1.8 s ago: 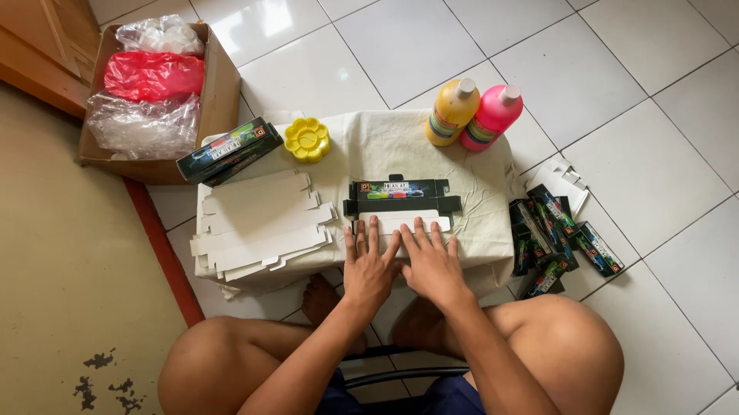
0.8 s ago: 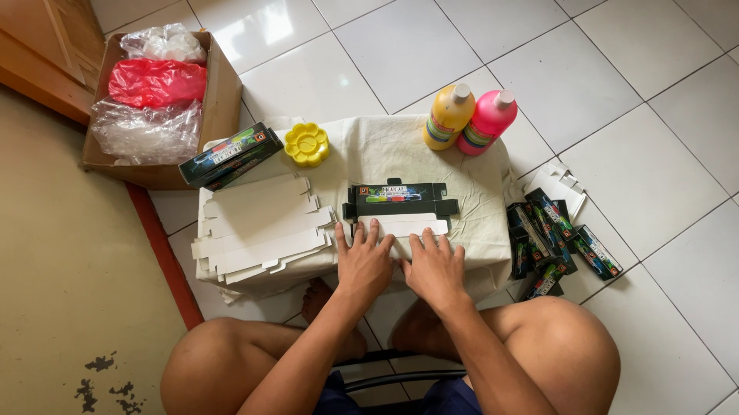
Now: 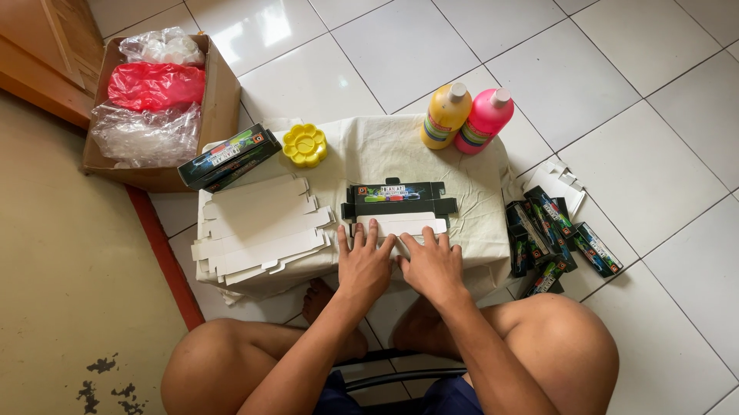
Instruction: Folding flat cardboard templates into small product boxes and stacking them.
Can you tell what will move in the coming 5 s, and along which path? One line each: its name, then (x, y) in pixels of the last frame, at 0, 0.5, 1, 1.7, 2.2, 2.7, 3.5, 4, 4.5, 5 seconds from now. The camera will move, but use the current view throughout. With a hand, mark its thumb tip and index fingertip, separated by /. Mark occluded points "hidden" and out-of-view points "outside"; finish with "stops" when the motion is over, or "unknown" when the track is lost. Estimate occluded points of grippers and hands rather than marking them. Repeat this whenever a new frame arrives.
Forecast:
left hand: (390, 261)/(391, 241) (387, 264)/(390, 241) (387, 264)/(392, 240) (389, 262)/(391, 242) (387, 265)/(392, 240) (388, 264)/(389, 241) (378, 265)/(373, 243) (394, 303)/(388, 260) (394, 297)/(397, 246) (389, 283)/(393, 238)
right hand: (402, 260)/(403, 239) (406, 251)/(408, 238) (412, 248)/(415, 237) (398, 259)/(400, 243) (419, 236)/(420, 239) (427, 236)/(424, 236) (417, 240)/(421, 232) (423, 249)/(418, 244) (432, 244)/(421, 235) (418, 237)/(416, 227)

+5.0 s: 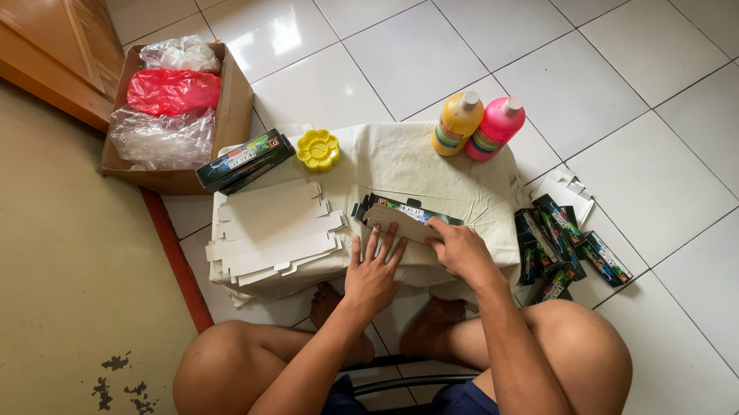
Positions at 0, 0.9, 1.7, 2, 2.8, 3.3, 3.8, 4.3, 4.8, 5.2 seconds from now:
left hand: (399, 286)/(404, 241) (373, 243)/(386, 205) (376, 229)/(370, 203) (392, 250)/(404, 220) (412, 262)/(404, 238) (424, 273)/(406, 240) (403, 245)/(390, 210) (421, 291)/(408, 248) (422, 294)/(412, 257) (419, 297)/(416, 250)
right hand: (430, 241)/(427, 231) (454, 250)/(430, 242) (442, 240)/(453, 204) (437, 235)/(444, 200) (412, 239)/(421, 217) (410, 233)/(425, 213) (410, 233)/(417, 218) (414, 241)/(415, 219) (405, 226)/(422, 210) (418, 214)/(430, 199)

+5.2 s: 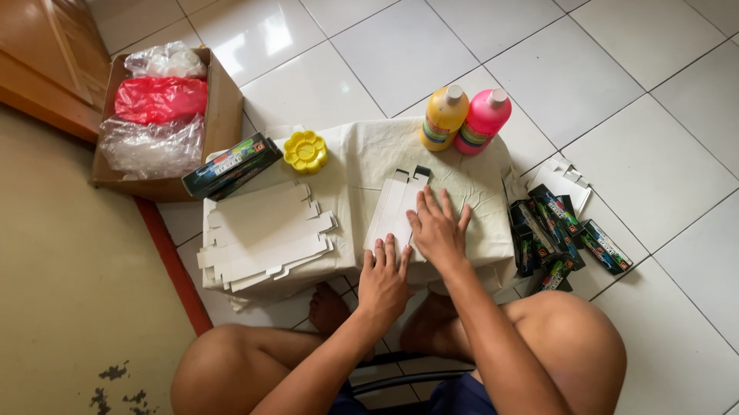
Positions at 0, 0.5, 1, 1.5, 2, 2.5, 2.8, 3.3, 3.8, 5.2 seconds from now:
left hand: (414, 295)/(408, 247) (414, 296)/(407, 250) (413, 294)/(406, 250) (414, 292)/(405, 251) (411, 289)/(407, 249) (411, 289)/(405, 251) (410, 290)/(405, 253) (399, 279)/(406, 254) (391, 257)/(395, 255) (383, 252)/(394, 229)
right hand: (408, 211)/(420, 195) (401, 221)/(413, 201) (402, 221)/(415, 201) (398, 219)/(413, 200) (395, 219)/(409, 206) (391, 223)/(408, 208) (386, 233)/(401, 232) (397, 223)/(409, 214) (418, 241)/(407, 211) (399, 251)/(401, 250)

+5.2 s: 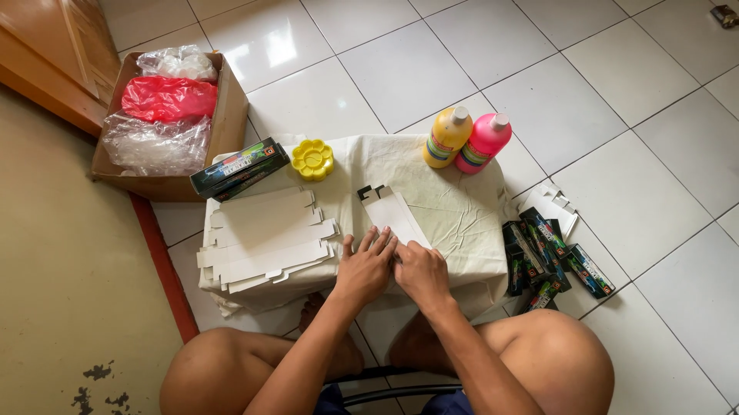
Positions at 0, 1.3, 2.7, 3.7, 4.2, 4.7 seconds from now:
left hand: (383, 261)/(395, 240) (401, 222)/(396, 195) (400, 227)/(381, 175) (384, 200)/(388, 183) (393, 216)/(393, 179) (393, 219)/(390, 176)
right hand: (398, 262)/(400, 261) (376, 281)/(391, 263) (378, 275)/(392, 239) stops

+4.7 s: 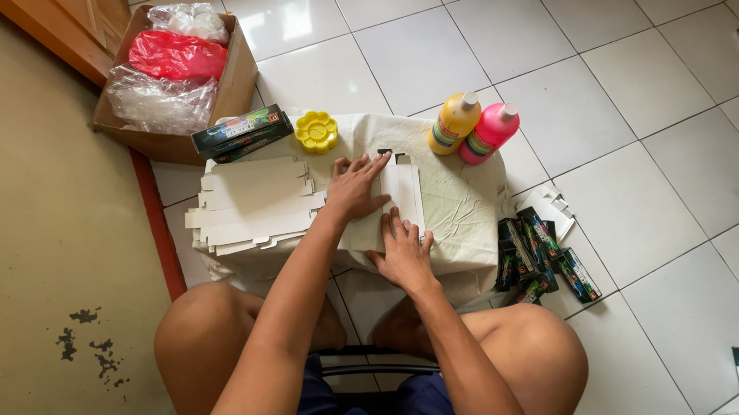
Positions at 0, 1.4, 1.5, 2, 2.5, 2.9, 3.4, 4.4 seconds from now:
left hand: (389, 199)/(390, 155) (388, 189)/(388, 164) (388, 188)/(388, 163) (386, 213)/(396, 172) (383, 189)/(386, 160) (386, 197)/(385, 188) (387, 212)/(389, 189) (381, 196)/(385, 194)

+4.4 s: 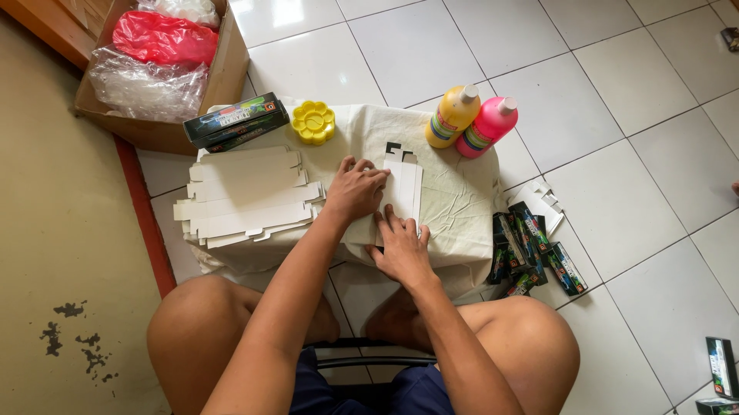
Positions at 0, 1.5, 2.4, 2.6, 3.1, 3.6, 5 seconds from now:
black and white cardboard box template: (400, 194) (400, 194) (400, 198) (396, 194) (388, 186) (358, 178) (391, 195)
left hand: (379, 190)/(382, 188) (380, 201)/(377, 201) (386, 260)/(380, 227) (364, 265)/(358, 235) (367, 263)/(362, 227) (367, 199)/(344, 180) (379, 250)/(384, 234)
right hand: (367, 246)/(378, 214) (372, 246)/(376, 212) (427, 225)/(436, 196) (412, 209)/(434, 179) (409, 209)/(409, 205) (359, 227)/(359, 226) (411, 205)/(423, 195)

